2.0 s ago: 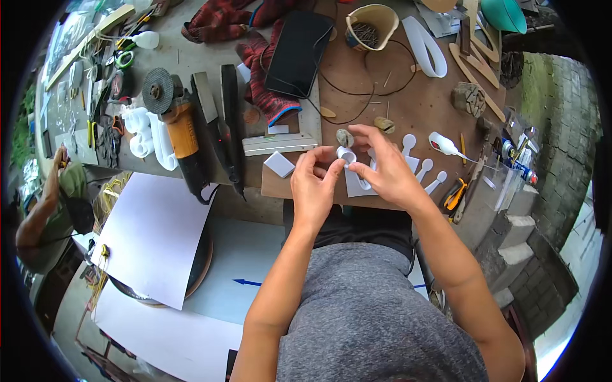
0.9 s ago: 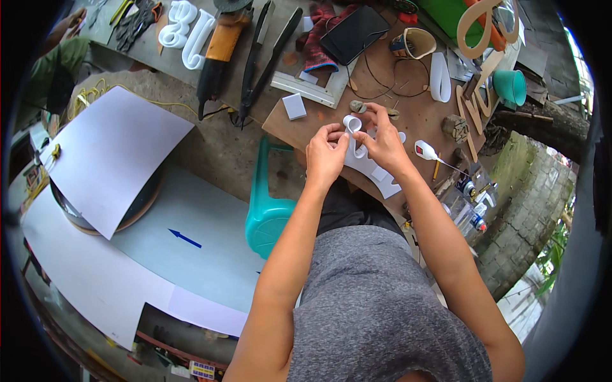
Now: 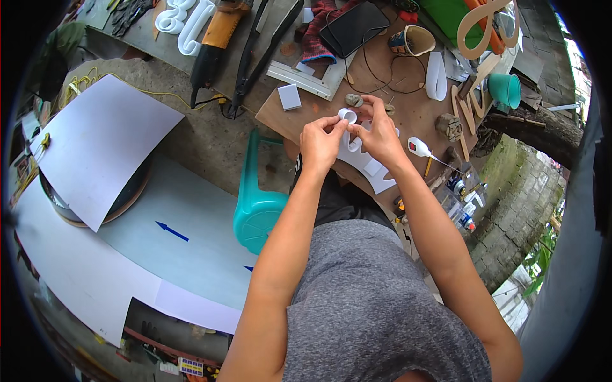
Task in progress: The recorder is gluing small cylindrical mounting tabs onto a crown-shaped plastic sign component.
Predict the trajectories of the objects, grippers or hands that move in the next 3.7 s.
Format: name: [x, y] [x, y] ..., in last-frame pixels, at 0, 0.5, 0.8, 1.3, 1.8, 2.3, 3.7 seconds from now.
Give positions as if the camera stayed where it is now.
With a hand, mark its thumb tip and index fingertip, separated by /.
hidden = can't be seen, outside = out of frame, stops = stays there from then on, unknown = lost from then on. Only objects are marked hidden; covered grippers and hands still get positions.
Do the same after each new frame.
right hand: [350, 126]/[365, 99] [349, 126]/[365, 98] [351, 125]/[365, 99] [349, 127]/[368, 99] [345, 133]/[367, 109] [347, 133]/[365, 116] [346, 130]/[366, 110]

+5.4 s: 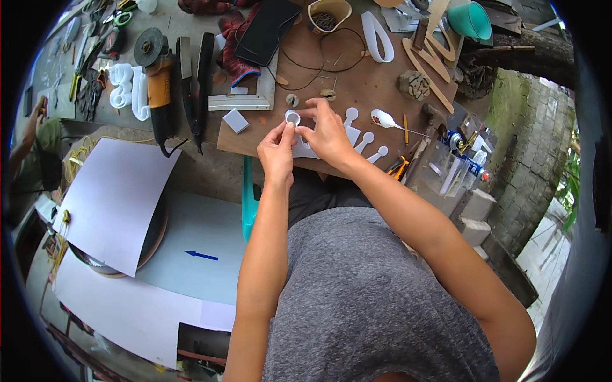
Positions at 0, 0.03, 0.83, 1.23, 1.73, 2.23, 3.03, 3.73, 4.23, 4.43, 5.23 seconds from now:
white glue bottle with long thin nozzle: [382, 118] [382, 118] [382, 118] [382, 118] [382, 118] [382, 118] [381, 117] [348, 177] [331, 174] [327, 170] [320, 160]
right hand: [300, 127]/[310, 103] [300, 127]/[310, 103] [305, 119]/[311, 104] [305, 116]/[310, 100] [333, 141]/[335, 125] [394, 170]/[397, 161] [378, 127]/[385, 110] [347, 180]/[347, 160] [330, 173]/[326, 162] [323, 168]/[322, 163] [314, 157]/[317, 158]

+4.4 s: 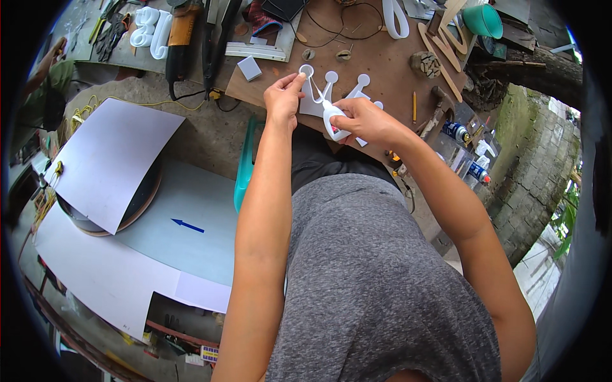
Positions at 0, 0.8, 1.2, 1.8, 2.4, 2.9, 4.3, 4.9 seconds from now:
white glue bottle with long thin nozzle: [335, 122] [329, 112] [329, 111] [364, 105] [374, 55] stops
right hand: [330, 119]/[330, 119] [323, 108]/[325, 114] [323, 108]/[324, 110] [364, 112]/[360, 101] [368, 61]/[378, 54] [313, 74]/[321, 71] stops

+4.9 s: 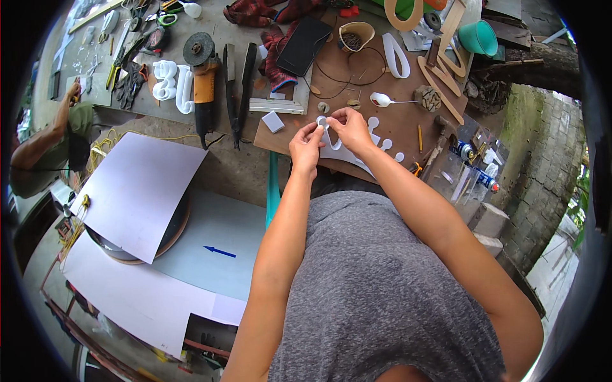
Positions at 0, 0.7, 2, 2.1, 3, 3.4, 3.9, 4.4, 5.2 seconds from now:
left hand: [322, 126]/[317, 124] [322, 126]/[316, 124] [320, 125]/[315, 125] [321, 126]/[315, 125] [317, 125]/[313, 124] [315, 126]/[310, 126] [314, 124]/[309, 124] [310, 121]/[301, 116] [317, 119]/[313, 115]
right hand: [329, 120]/[335, 117] [327, 119]/[332, 117] [332, 120]/[335, 118] [332, 122]/[336, 120] [325, 130]/[332, 123] [320, 131]/[328, 123] [319, 128]/[328, 119] [323, 126]/[332, 116] [327, 130]/[331, 120]

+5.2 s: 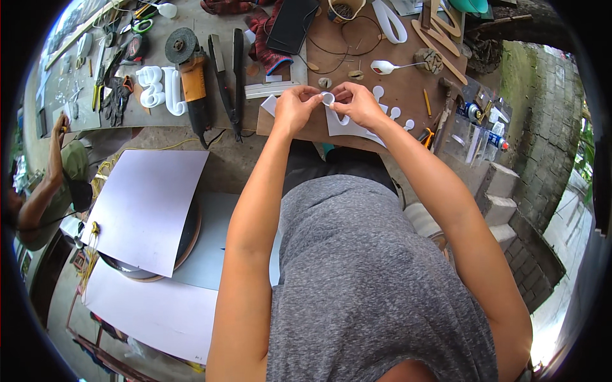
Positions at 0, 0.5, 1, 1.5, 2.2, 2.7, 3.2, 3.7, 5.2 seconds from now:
left hand: [319, 96]/[314, 94] [316, 99]/[313, 100] [324, 98]/[319, 97] [320, 98]/[315, 94] [322, 90]/[319, 90] [322, 87]/[318, 87] [321, 88]/[316, 84] [324, 100]/[315, 85] [327, 108]/[319, 102]
right hand: [331, 107]/[333, 96] [334, 108]/[336, 97] [333, 109]/[335, 98] [329, 109]/[332, 97] [331, 103]/[332, 92] [330, 102]/[332, 90] [328, 100]/[337, 80] [327, 102]/[336, 84] [335, 109]/[334, 78]

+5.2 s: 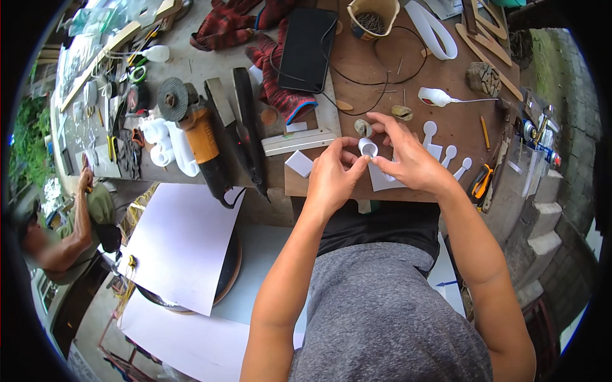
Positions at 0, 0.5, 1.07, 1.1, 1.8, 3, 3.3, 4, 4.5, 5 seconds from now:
curled white plastic strip with ring-shaped end: [368, 149] [370, 146] [369, 141] [368, 141] [364, 136] [363, 133] [363, 134] [363, 136] stops
left hand: [368, 159]/[358, 148] [366, 154]/[354, 140] [368, 148]/[355, 135] [368, 148]/[354, 134] [367, 146]/[353, 131] [363, 143]/[351, 130] [363, 145]/[351, 132] [358, 141]/[347, 138] [352, 138]/[341, 139] [355, 142]/[344, 140]
right hand: [378, 161]/[374, 118] [378, 158]/[373, 112] [380, 148]/[389, 113] [381, 146]/[390, 113] [369, 146]/[377, 130] [368, 142]/[373, 130] [367, 142]/[372, 129] [387, 146]/[394, 130] [547, 161]/[549, 160] [529, 157]/[533, 157]

